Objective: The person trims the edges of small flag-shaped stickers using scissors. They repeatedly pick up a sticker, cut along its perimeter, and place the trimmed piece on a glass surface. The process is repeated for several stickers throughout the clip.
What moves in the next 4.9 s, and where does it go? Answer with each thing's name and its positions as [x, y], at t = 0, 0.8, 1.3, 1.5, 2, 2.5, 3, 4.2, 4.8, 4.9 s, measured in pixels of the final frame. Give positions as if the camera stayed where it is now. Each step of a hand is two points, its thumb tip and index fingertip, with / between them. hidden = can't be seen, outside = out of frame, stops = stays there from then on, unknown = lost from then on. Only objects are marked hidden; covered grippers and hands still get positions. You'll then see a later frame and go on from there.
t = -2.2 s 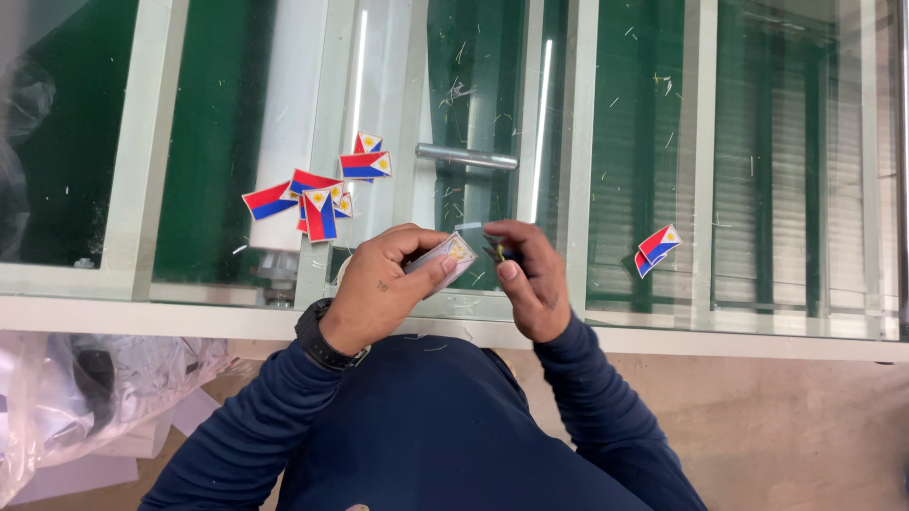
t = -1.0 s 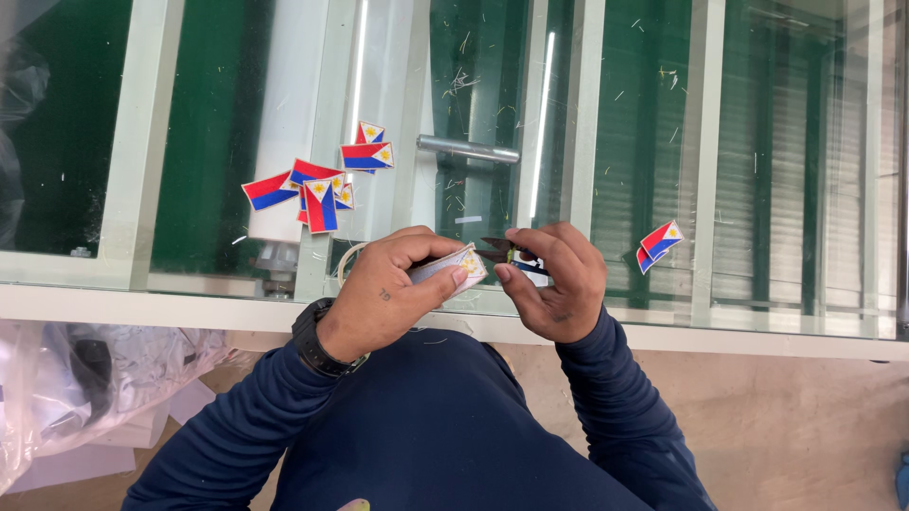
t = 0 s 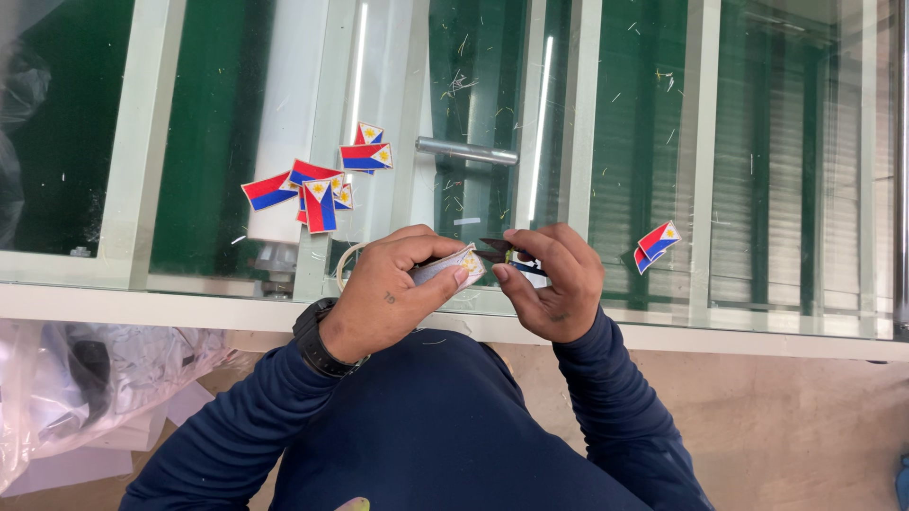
Philippine flag patch: [450, 270] [452, 267] [457, 271] [457, 266] [459, 269] [461, 270] [451, 261] [347, 276] [384, 256] [383, 255]
small thread snips: [508, 255] [508, 254] [505, 255] [517, 254] [511, 259] [510, 261] [516, 233] [458, 277] [442, 276] [435, 283]
roll of white tape: [359, 267] [359, 267] [359, 267] [359, 267] [359, 267] [359, 267] [359, 267] [391, 265] [393, 256] [386, 254]
left hand: [460, 272]/[467, 254] [461, 269]/[467, 251] [466, 270]/[474, 258] [465, 268]/[471, 253] [467, 270]/[473, 258] [471, 269]/[477, 260] [451, 259]/[459, 251] [375, 285]/[354, 234] [392, 256]/[390, 249] [392, 253]/[390, 254]
right hand: [495, 262]/[512, 234] [495, 262]/[512, 234] [494, 259]/[509, 238] [502, 263]/[518, 232] [500, 271]/[510, 239] [502, 269]/[507, 244] [513, 255]/[492, 221] [433, 291]/[432, 284] [420, 290]/[402, 281] [413, 300]/[395, 282]

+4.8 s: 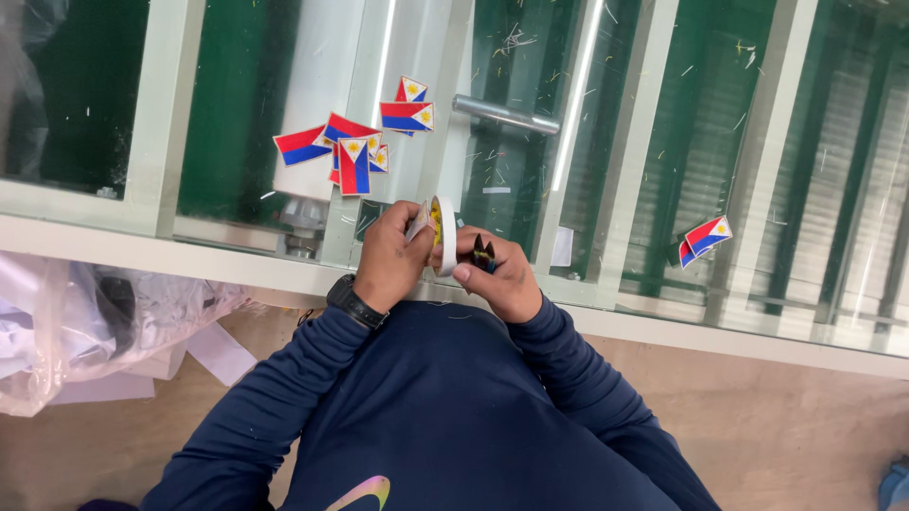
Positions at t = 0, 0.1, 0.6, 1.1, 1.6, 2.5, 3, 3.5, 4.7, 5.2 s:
Philippine flag patch: [419, 224] [417, 223] [420, 242] [444, 211] [451, 241] [438, 245] [433, 255] [414, 233] [421, 230] [426, 231]
small thread snips: [483, 255] [475, 262] [518, 214] [500, 218] [496, 252] [487, 256] [491, 251] [490, 249] [478, 227] [463, 226]
roll of white tape: [443, 236] [437, 232] [466, 229] [472, 227] [480, 222] [469, 237] [469, 238] [464, 239] [470, 224] [470, 213]
left hand: [428, 226]/[425, 217] [427, 222]/[424, 222] [439, 243]/[435, 213] [468, 213]/[464, 210] [456, 254]/[465, 215] [442, 253]/[451, 231] [443, 261]/[450, 236] [435, 233]/[437, 231] [441, 227]/[440, 226] [444, 231]/[442, 224]
right hand: [458, 268]/[439, 256] [451, 277]/[432, 257] [495, 219]/[480, 221] [482, 224]/[473, 226] [465, 252]/[466, 231] [462, 268]/[463, 243] [465, 268]/[465, 241] [464, 267]/[459, 239] [479, 243]/[486, 220] [469, 244]/[475, 223]

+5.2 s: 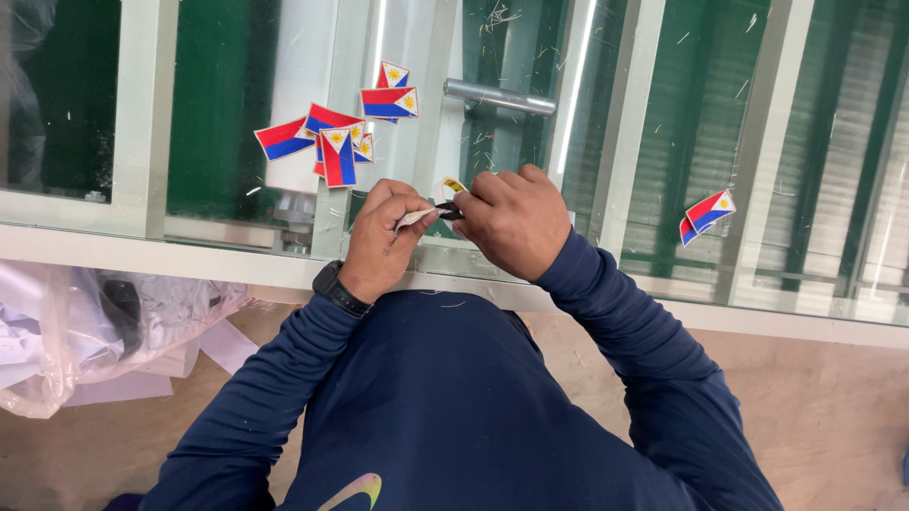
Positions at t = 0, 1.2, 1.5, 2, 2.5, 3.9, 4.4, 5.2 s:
Philippine flag patch: [415, 217] [457, 262] [460, 280] [460, 282] [461, 275] [466, 248] stops
small thread snips: [450, 210] [538, 294] [518, 323] [504, 327] [509, 310] [501, 243] [501, 239] [508, 237]
roll of white tape: [454, 196] [433, 163] stops
left hand: [433, 216]/[430, 209] [455, 260]/[477, 242] [461, 268]/[486, 261] [467, 265]/[488, 264] [472, 275]/[490, 253] [463, 244]/[474, 216] [468, 238]/[477, 216] [460, 214]/[466, 211]
right hand: [458, 228]/[462, 206] [511, 257]/[513, 251] [492, 282]/[495, 276] [488, 287]/[483, 281] [500, 283]/[490, 270] [488, 254]/[496, 222] stops

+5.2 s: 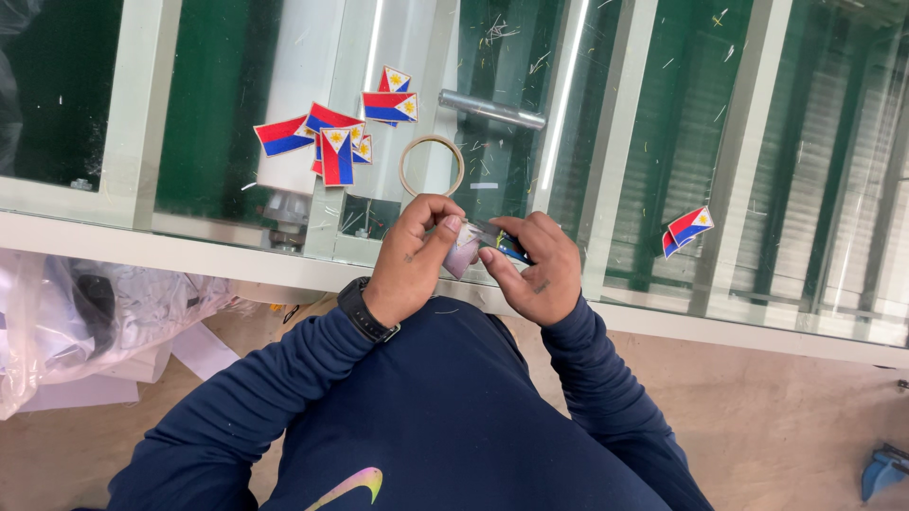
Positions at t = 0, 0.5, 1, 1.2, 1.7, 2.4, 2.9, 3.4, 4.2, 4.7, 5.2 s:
Philippine flag patch: [462, 248] [456, 244] [426, 249] [431, 254] [446, 250] [454, 244] [452, 242] [454, 246] [443, 233] [450, 241] [451, 241]
small thread snips: [501, 243] [498, 222] [549, 215] [539, 221] [511, 262] [535, 266] [525, 251] [508, 256] [512, 244] [505, 229] [506, 232]
left hand: [456, 218]/[461, 216] [450, 225]/[459, 223] [418, 251]/[423, 225] [437, 290]/[425, 232] [429, 256]/[440, 257] [436, 239]/[438, 242] [447, 253]/[441, 248] [450, 259]/[451, 248] [431, 236]/[432, 235] [443, 243]/[441, 240] [443, 243]/[438, 239]
right hand: [485, 256]/[496, 226] [469, 225]/[471, 222] [522, 217]/[522, 220] [515, 224]/[514, 229] [488, 275]/[487, 273] [496, 251]/[511, 242] [505, 254]/[491, 244] [492, 259]/[477, 243] [487, 262]/[481, 248] [484, 241]/[481, 246] [482, 241]/[485, 244]

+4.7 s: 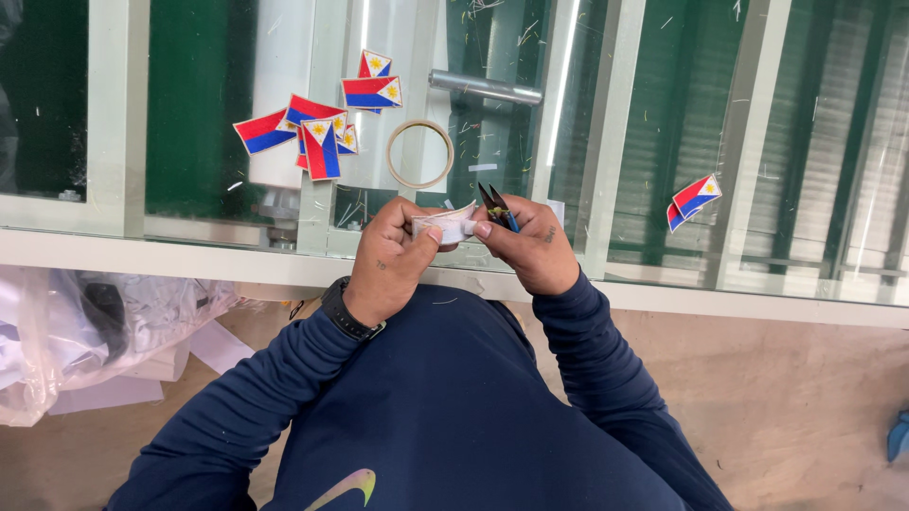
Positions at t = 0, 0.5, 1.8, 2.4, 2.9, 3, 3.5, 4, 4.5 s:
Philippine flag patch: [443, 226] [444, 226] [458, 230] [461, 216] [465, 229] [463, 226] [466, 247] [475, 238] [467, 226]
small thread snips: [498, 210] [500, 213] [515, 211] [513, 208] [530, 203] [537, 195] [512, 225] [523, 215] [512, 214]
left hand: [436, 228]/[434, 226] [435, 228]/[431, 225] [327, 107]/[351, 126] [449, 218]/[451, 227] [442, 225]/[463, 224] [442, 225]/[463, 225] [447, 246]/[460, 245] [463, 244]/[468, 229] [440, 186]/[445, 192]
right hand: [477, 224]/[475, 229] [476, 224]/[480, 227] [480, 231]/[483, 240] [479, 216]/[481, 218] [502, 212]/[485, 209] [520, 214]/[491, 208] [481, 241]/[480, 239] [491, 233]/[493, 234] [482, 229]/[485, 231]

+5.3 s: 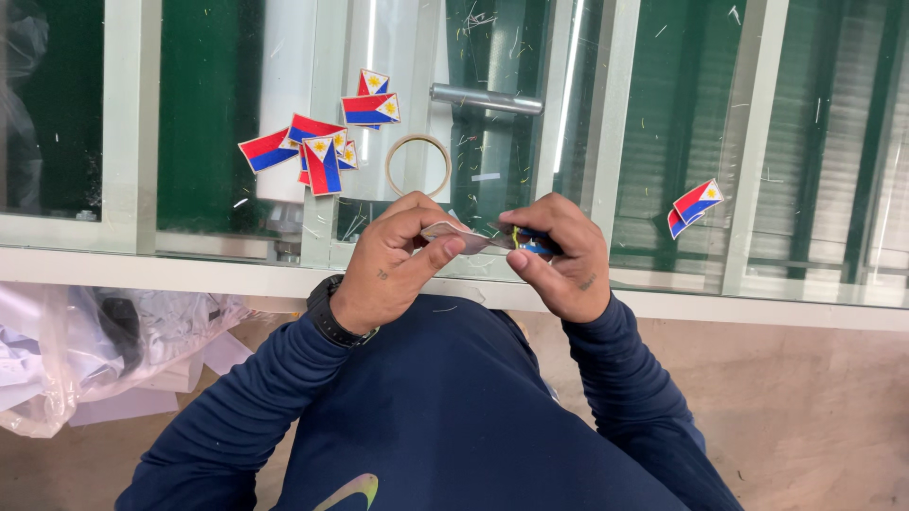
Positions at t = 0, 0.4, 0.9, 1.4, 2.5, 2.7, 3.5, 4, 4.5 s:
small thread snips: [517, 238] [503, 241] [502, 240] [579, 196] [526, 234] [523, 247] [523, 243] [506, 242] [496, 242]
right hand: [510, 253]/[511, 220] [496, 255]/[497, 224] [496, 255]/[497, 225] [597, 216]/[555, 206] [514, 241]/[515, 196] [508, 249]/[534, 211] [501, 250]/[535, 225] [486, 244]/[518, 224] [478, 243]/[509, 224]

